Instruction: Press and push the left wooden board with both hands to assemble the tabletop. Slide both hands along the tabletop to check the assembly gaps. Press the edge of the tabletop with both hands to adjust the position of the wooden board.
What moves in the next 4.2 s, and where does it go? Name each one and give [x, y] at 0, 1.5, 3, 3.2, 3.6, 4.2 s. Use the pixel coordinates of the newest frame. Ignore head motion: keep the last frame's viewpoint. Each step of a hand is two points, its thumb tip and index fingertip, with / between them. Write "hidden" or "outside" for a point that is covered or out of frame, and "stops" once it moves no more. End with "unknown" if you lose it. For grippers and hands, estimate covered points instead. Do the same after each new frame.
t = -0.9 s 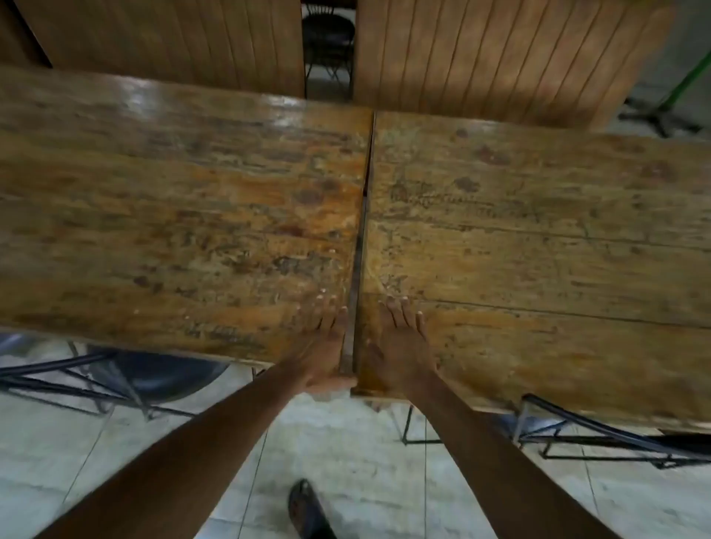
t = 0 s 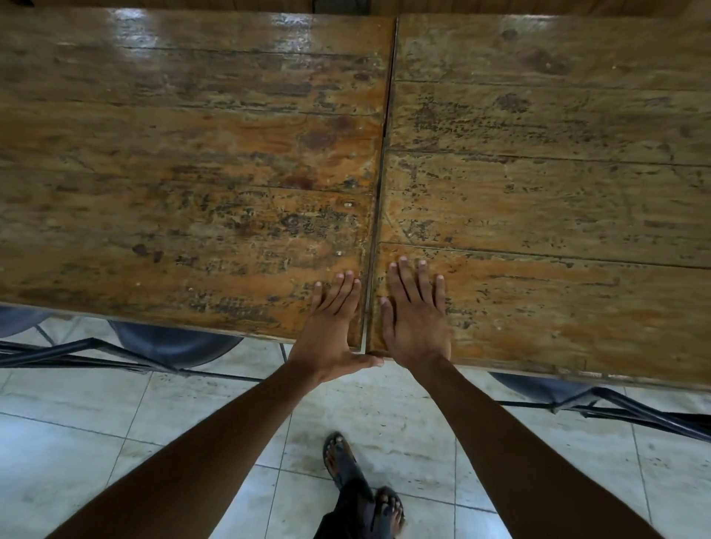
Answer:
worn wooden plank table: [550, 194] [68, 64] hidden hidden hidden hidden
left hand: [388, 358]/[356, 278] outside outside outside outside outside
right hand: [388, 298]/[397, 264] outside outside outside outside outside

